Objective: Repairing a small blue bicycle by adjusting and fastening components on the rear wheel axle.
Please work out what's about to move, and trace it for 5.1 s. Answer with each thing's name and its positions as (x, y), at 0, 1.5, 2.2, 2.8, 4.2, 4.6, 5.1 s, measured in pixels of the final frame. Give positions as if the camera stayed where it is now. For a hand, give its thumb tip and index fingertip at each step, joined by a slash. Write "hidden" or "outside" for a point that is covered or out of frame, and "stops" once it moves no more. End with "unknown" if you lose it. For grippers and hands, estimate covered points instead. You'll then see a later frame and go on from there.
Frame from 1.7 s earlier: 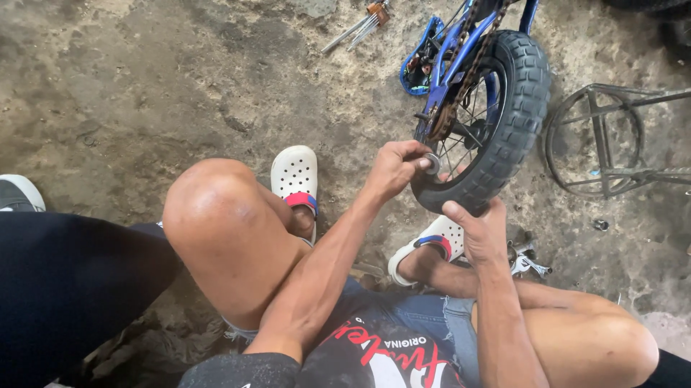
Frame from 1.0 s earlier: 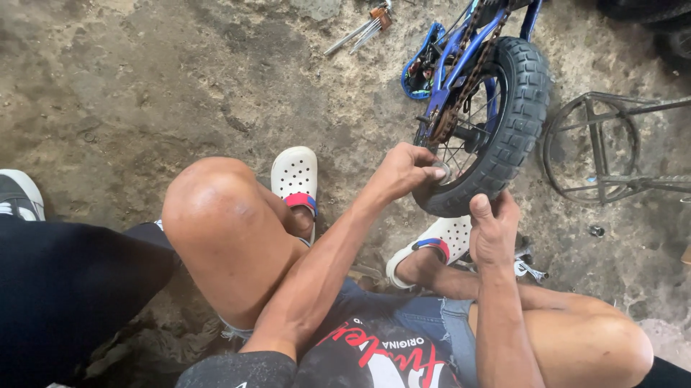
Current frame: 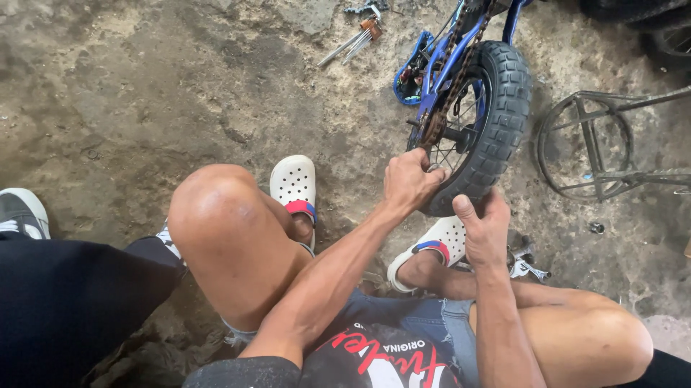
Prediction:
round metal spoke wrench: hidden (430, 167) (431, 173) (423, 167) (436, 170) (411, 161) (432, 172)
left hand: (444, 171)/(425, 172) (429, 167)/(427, 167) (426, 171)/(427, 163) (420, 165)/(419, 160) (439, 170)/(430, 172) (408, 160)/(411, 154) (428, 169)/(433, 158)
right hand: (458, 199)/(463, 182) (445, 221)/(461, 189) (440, 224)/(457, 191) (438, 222)/(454, 191) (427, 224)/(445, 192) (462, 204)/(482, 174) (454, 217)/(472, 182)

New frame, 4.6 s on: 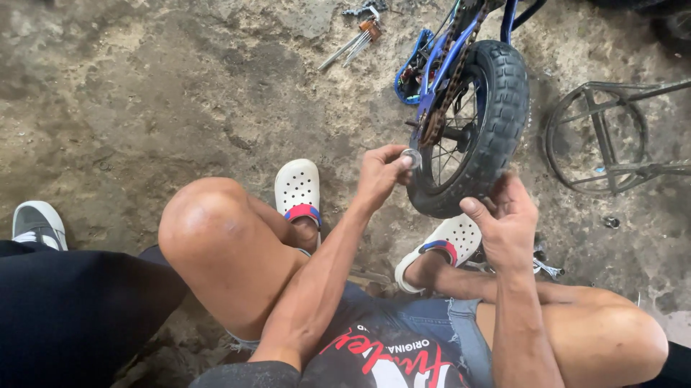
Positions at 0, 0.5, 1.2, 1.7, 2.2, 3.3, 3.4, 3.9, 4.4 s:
round metal spoke wrench: (411, 158) (433, 169) (435, 168) (442, 168) hidden (437, 176) (436, 157) (432, 166) (432, 171)
left hand: (408, 157)/(411, 152) (429, 166)/(434, 155) (431, 168)/(435, 156) (436, 165)/(435, 153) (441, 171)/(435, 165) (442, 173)/(437, 171) (435, 157)/(432, 157) (430, 166)/(430, 161) (430, 171)/(439, 160)
right hand: (462, 201)/(482, 170) (455, 214)/(472, 179) (456, 212)/(474, 179) (455, 211)/(471, 181) (453, 209)/(471, 177) (442, 213)/(457, 187) (469, 194)/(482, 169) (464, 202)/(475, 179) (474, 195)/(479, 175)

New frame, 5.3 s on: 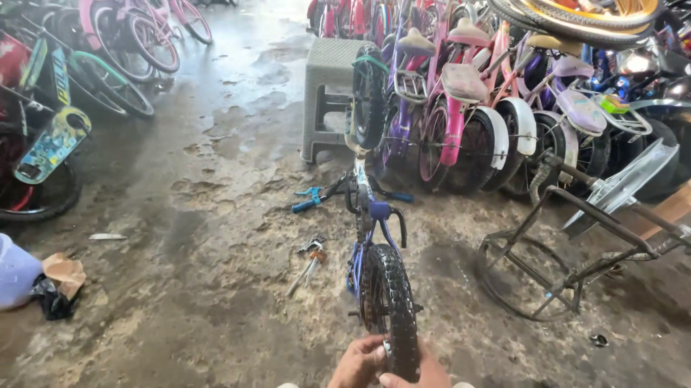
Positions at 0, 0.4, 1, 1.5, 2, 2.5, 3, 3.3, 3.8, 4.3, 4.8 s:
round metal spoke wrench: (385, 347) (384, 347) (382, 347) (386, 350) (392, 341) (397, 339) (373, 326) (391, 339) (395, 342) stops
small blue bicycle's rear wheel with knobby black tire: (390, 311) (380, 310) (388, 314) (390, 317) (392, 311) (400, 304) (402, 300) (400, 299) (399, 303) stops
left hand: (385, 349)/(394, 338) (380, 350)/(385, 343) (383, 346)/(388, 341) (389, 349)/(389, 348) (394, 340)/(395, 342) (394, 339)/(396, 331) (374, 331)/(375, 321) (385, 340)/(385, 335) (391, 343)/(391, 335) (385, 343)/(389, 331) (387, 341)/(387, 331)
right hand: (388, 376)/(393, 336) (396, 367)/(403, 344) (387, 380)/(398, 331) (389, 380)/(402, 333) (390, 378)/(407, 338) (405, 386)/(410, 355) (408, 382)/(407, 353) stops

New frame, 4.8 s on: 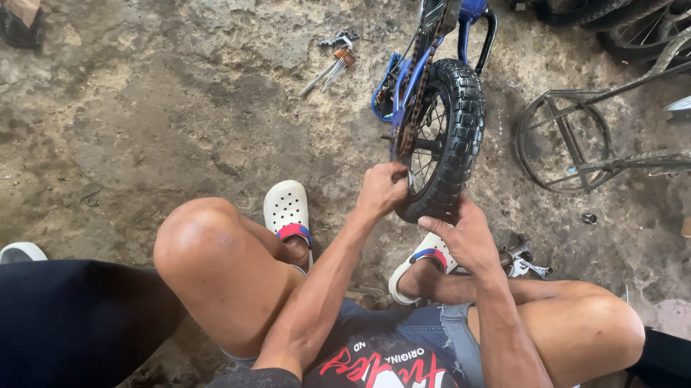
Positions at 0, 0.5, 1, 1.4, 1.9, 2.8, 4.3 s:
round metal spoke wrench: (409, 181) (410, 183) (419, 184) (417, 175) (415, 158) (426, 160) (427, 177)
small blue bicycle's rear wheel with knobby black tire: (439, 141) (439, 146) (442, 144) (445, 144) (439, 138) (425, 119) (395, 128)
left hand: (402, 177)/(404, 166) (413, 181)/(413, 177) (421, 179)/(415, 184) (420, 181)/(416, 178) (410, 156)/(415, 143) (442, 168)/(414, 151) (376, 291)/(369, 280)
right hand: (421, 222)/(432, 196) (422, 222)/(433, 196) (433, 212)/(443, 187) (427, 217)/(438, 188) (508, 174)/(510, 151) (431, 161)/(433, 153) (432, 177)/(429, 171)

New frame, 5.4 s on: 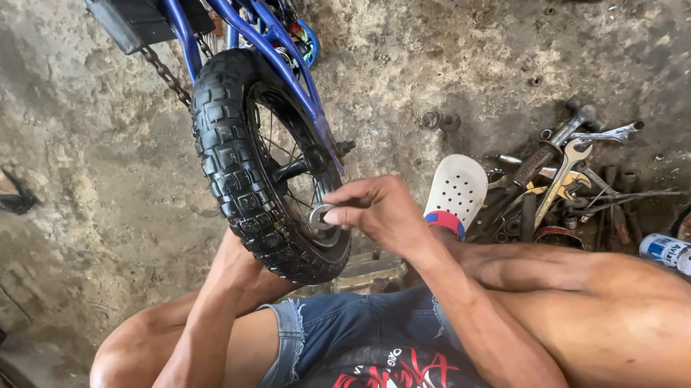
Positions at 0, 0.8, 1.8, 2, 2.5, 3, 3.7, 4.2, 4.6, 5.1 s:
round metal spoke wrench: (322, 218) hidden hidden hidden hidden (356, 191) (363, 190) (361, 195) (357, 187) (361, 193)
small blue bicycle's rear wheel with knobby black tire: (272, 167) (277, 183) (293, 186) (294, 193) (325, 169) (330, 147) (327, 142) (321, 147) (335, 132) (335, 134)
left hand: (282, 226)/(285, 219) (313, 240)/(317, 230) (311, 246)/(320, 239) (309, 257)/(319, 248) (317, 241)/(323, 229) (328, 230)/(334, 214) (316, 229)/(319, 215) (313, 225)/(321, 222) (330, 228)/(330, 219) (333, 228)/(333, 218)
right hand: (329, 217)/(323, 200) (328, 220)/(325, 213) (333, 223)/(327, 222) (341, 222)/(340, 221) (373, 182)/(371, 167) (373, 187)/(361, 168) (376, 191)/(373, 176) (371, 204)/(374, 182) (360, 194)/(369, 181) (360, 200)/(372, 182)

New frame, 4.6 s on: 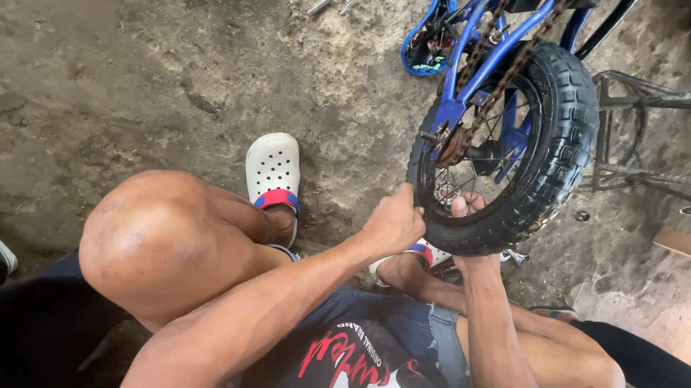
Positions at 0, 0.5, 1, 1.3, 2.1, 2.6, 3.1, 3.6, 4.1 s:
small blue bicycle's rear wheel with knobby black tire: (502, 151) (498, 152) (496, 150) (492, 150) (493, 149) (497, 150) (491, 154) (496, 147) (488, 154)
left hand: (419, 207)/(408, 198) (419, 208)/(407, 199) (415, 213)/(407, 197) (416, 216)/(406, 200) (418, 217)/(409, 202) (432, 211)/(439, 201) (427, 221)/(440, 188) (424, 229)/(441, 180) (419, 222)/(441, 192)
right hand: (456, 202)/(455, 198) (453, 206)/(459, 200) (452, 210)/(457, 201) (459, 206)/(463, 196) (445, 203)/(444, 182) (449, 196)/(453, 181) (451, 196)/(467, 187) (465, 197)/(472, 188) (462, 211)/(479, 195)

